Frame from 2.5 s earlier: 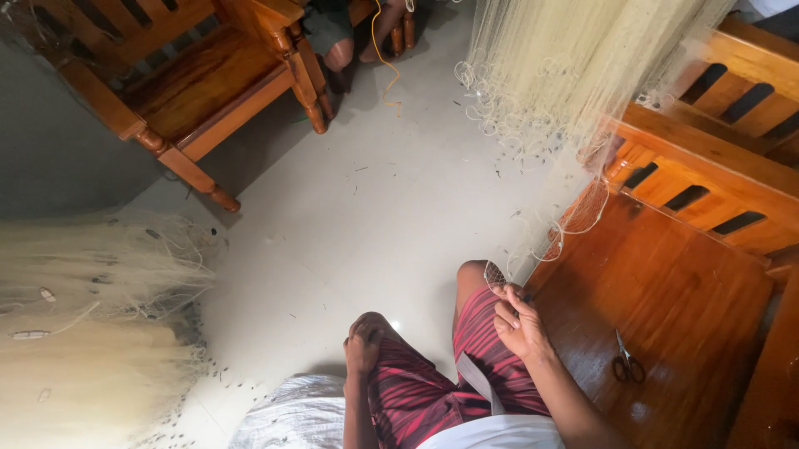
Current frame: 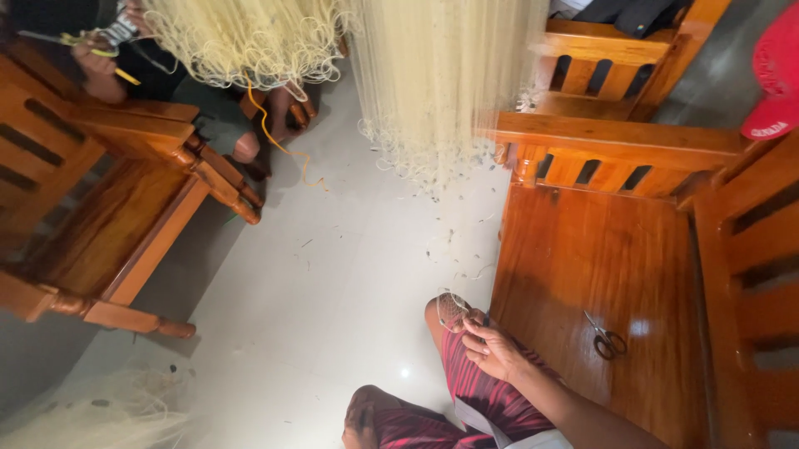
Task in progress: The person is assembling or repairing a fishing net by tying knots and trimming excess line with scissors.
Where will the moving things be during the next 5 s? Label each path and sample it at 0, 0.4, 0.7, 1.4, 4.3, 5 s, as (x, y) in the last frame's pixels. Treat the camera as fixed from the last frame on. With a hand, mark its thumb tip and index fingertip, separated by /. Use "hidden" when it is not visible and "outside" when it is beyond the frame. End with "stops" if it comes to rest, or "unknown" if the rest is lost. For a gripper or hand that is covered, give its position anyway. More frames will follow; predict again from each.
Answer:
fishing net with weighted line: (447, 106) (444, 99) (442, 101) (440, 106) (415, 100) (401, 206)
left hand: (369, 410)/(373, 409) (369, 407)/(373, 406) (369, 409)/(375, 405) (365, 399)/(354, 405) unknown
right hand: (469, 324)/(469, 320) (468, 323)/(469, 319) (467, 323)/(468, 319) (466, 323)/(468, 318) (443, 317)/(440, 313) (388, 363)/(391, 359)

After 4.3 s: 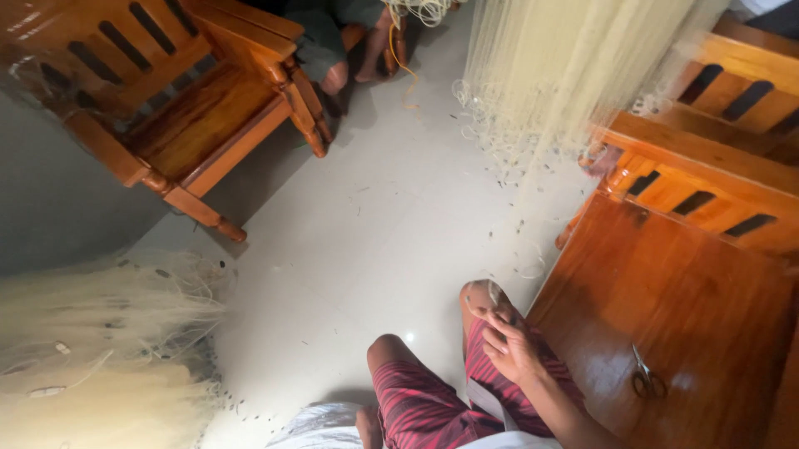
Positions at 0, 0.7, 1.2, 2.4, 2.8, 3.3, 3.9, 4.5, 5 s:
fishing net with weighted line: (549, 94) (499, 196) (462, 240) (408, 270) (380, 282) (341, 287) (364, 266) (405, 181) (405, 186)
small dark thread snips: hidden (463, 342) (448, 337) hidden hidden hidden hidden (633, 306) (530, 326)
right hand: (495, 319)/(494, 314) (435, 342)/(439, 338) (435, 329)/(423, 312) (429, 329)/(419, 321) (455, 284)/(434, 284) (495, 258)/(467, 260) (607, 266)/(601, 266) (614, 300)/(617, 295) (482, 295)/(493, 296)

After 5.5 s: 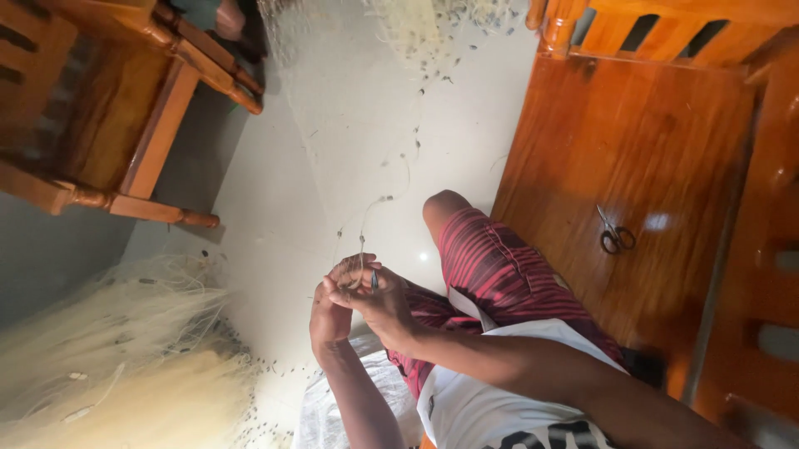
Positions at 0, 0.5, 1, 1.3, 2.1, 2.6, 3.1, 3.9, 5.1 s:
fishing net with weighted line: (362, 118) (322, 167) (319, 194) (322, 197) (325, 203) (297, 189) (276, 214) (234, 214) (268, 178)
small dark thread snips: (375, 281) (401, 261) (431, 224) (449, 201) (456, 218) (461, 229) (450, 232) (416, 232) (517, 165)
left hand: (322, 273)/(365, 265) (277, 315)/(297, 310) (285, 344)/(287, 334) (271, 323)/(276, 319) (264, 322)/(269, 315) (242, 334)/(248, 325) (220, 348)/(226, 336) (177, 405)/(193, 398) (174, 358)/(185, 344)
right hand: (325, 289)/(339, 284) (366, 264)/(366, 254) (383, 192)/(366, 200) (452, 193)/(429, 186) (447, 225)/(459, 225) (433, 237)/(437, 226) (422, 240)/(422, 231) (396, 249)/(382, 232) (491, 170)/(489, 159)

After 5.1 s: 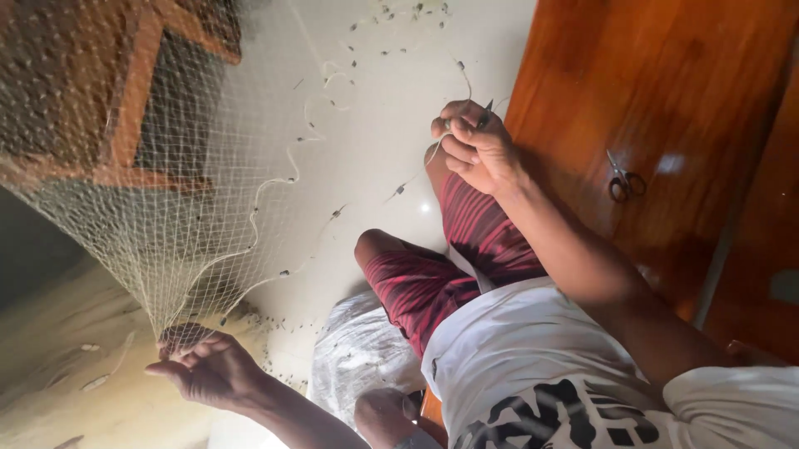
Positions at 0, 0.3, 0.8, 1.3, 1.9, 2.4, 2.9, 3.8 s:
fishing net with weighted line: (200, 168) (196, 171) (200, 170) (179, 176) (181, 152) (246, 107) (284, 65) (342, 47)
small dark thread snips: (484, 117) (495, 133) (505, 127) (487, 142) (495, 187) (397, 221) (404, 249) hidden
left hand: (146, 370)/(156, 354) (149, 359)/(164, 356) (135, 374)/(151, 362) (135, 376)/(150, 364) (147, 344)/(169, 345) (213, 258)/(223, 258) (248, 223)/(255, 223) (311, 218)/(331, 213)
right hand: (456, 126)/(452, 113) (462, 153)/(456, 134) (468, 142)/(470, 128) (457, 151)/(464, 148) (464, 202)/(468, 189) (357, 245)/(367, 237) (368, 273)/(378, 260) (402, 218)/(408, 203)

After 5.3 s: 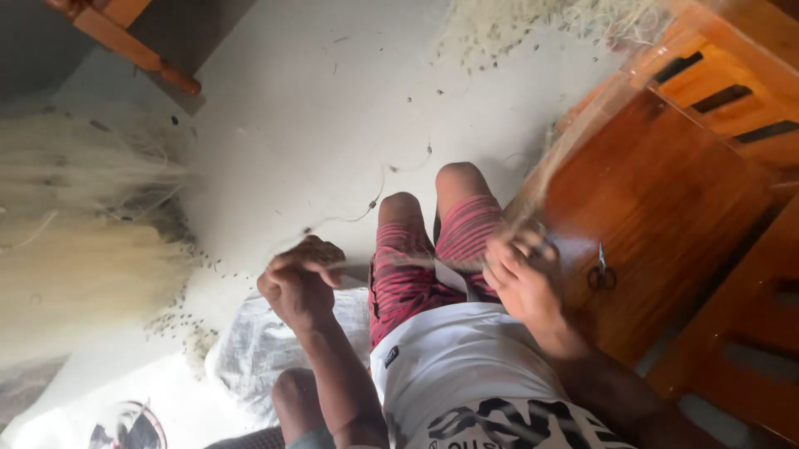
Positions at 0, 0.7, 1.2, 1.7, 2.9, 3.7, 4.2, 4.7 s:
fishing net with weighted line: (518, 187) (402, 139) (379, 163) (368, 170) (376, 176) (376, 178) (390, 171) (414, 162)
small dark thread snips: hidden (462, 199) (463, 206) (450, 211) (446, 231) (451, 225) (458, 226) (456, 231)
left hand: (266, 275)/(316, 264) (272, 229)/(279, 228) (267, 228)/(278, 230) (263, 238)/(272, 240) (257, 227)/(270, 228) (272, 221)/(283, 225) (281, 204)/(304, 199) (349, 182)/(355, 145)
right hand: (498, 255)/(515, 254) (434, 189)/(436, 202) (425, 205)/(450, 214) (415, 224)/(424, 210) (414, 237)/(418, 229) (422, 218)/(429, 237) (417, 233)/(438, 222) (414, 231)/(427, 212)

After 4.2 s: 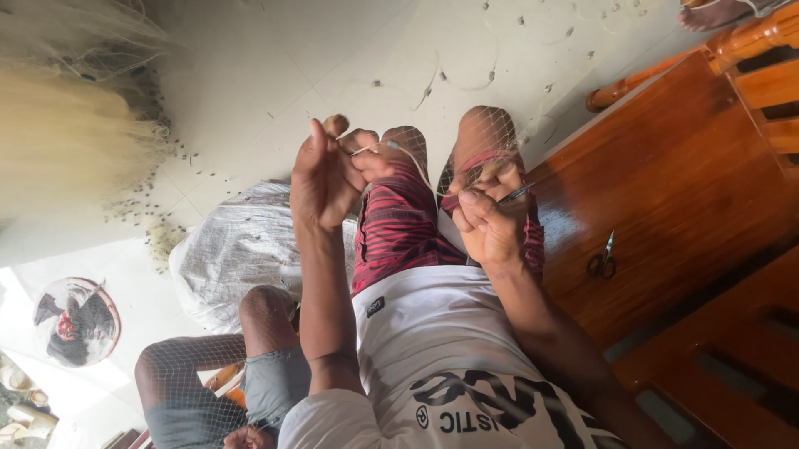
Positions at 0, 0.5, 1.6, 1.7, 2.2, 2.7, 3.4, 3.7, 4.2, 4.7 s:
fishing net with weighted line: (449, 112) (488, 107) (467, 121) (473, 122) (478, 120) (469, 121) (486, 116) (494, 122) (481, 133) (482, 115)
small dark thread snips: (514, 195) (518, 202) (521, 185) (530, 186) (532, 197) (525, 194) (528, 182) (528, 184) (521, 198) (514, 199)
left hand: (307, 125)/(336, 125) (403, 117)/(414, 68) (401, 158)/(392, 96) (406, 164)/(403, 112) (404, 159)/(397, 108) (415, 160)/(399, 116) (429, 159)/(418, 120) (429, 158)/(427, 122) (424, 150)/(423, 127) (396, 145)/(394, 129)
right hand: (465, 193)/(490, 185) (466, 191)/(490, 173) (486, 182)/(500, 166) (492, 180)/(506, 167) (493, 196)/(506, 188) (486, 193)/(497, 187) (495, 175)/(503, 168) (494, 178)/(499, 171) (485, 187)/(492, 189) (483, 189)/(484, 186)

